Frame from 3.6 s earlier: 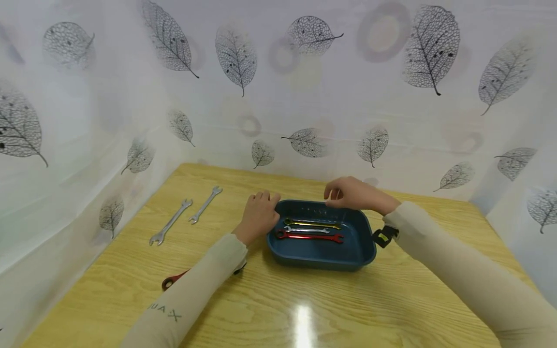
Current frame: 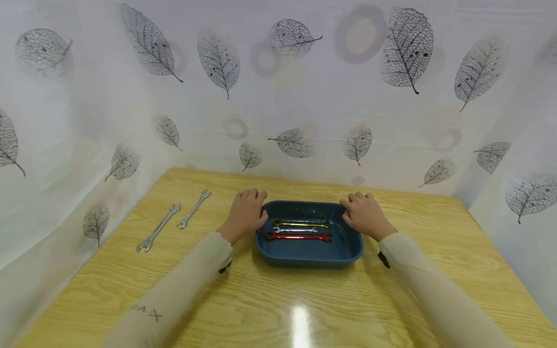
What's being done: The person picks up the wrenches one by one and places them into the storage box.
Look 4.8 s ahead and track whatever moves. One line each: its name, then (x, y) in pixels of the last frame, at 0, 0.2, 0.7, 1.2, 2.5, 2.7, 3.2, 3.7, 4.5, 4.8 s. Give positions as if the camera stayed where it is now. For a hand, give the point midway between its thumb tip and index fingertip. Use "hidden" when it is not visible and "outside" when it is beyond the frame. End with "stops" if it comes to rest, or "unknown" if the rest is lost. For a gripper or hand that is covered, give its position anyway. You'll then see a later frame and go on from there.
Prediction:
red combination wrench: (168, 280) (168, 280) (168, 280) (168, 280) (199, 263) stops
left hand: (263, 205) (263, 202) (249, 201) (232, 219) (193, 263) (191, 265) stops

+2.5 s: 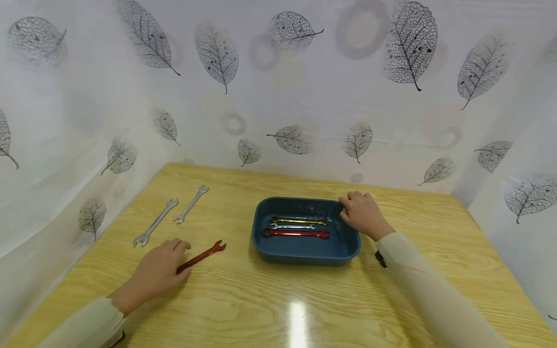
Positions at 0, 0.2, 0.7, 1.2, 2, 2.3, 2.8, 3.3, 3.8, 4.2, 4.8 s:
red combination wrench: (196, 260) (196, 260) (196, 259) (195, 259) (196, 260) (196, 259) (195, 260) (196, 255) (201, 250) (205, 248) (210, 235)
left hand: (190, 260) (188, 262) (187, 265) (188, 267) (188, 267) (188, 266) (189, 266) (188, 262) (194, 257) (197, 254) (199, 242)

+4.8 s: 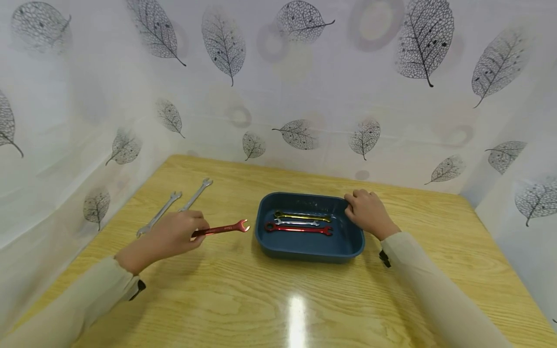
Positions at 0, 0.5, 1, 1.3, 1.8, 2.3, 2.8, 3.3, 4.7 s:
red combination wrench: (214, 230) (235, 219) (261, 211) (276, 211) (297, 213) (308, 219) (311, 228) (306, 232) (302, 238)
left hand: (203, 236) (227, 224) (253, 216) (265, 215) (288, 217) (303, 223) (305, 230) (300, 236) (296, 241)

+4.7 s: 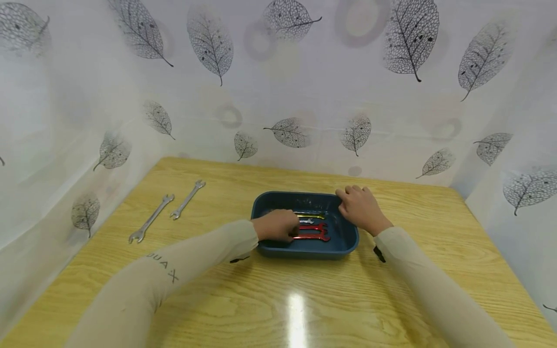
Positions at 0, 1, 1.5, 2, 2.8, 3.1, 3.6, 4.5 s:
left hand: (290, 240) (298, 233) (292, 204) (235, 176) (183, 177) (188, 186) (189, 195) (191, 199)

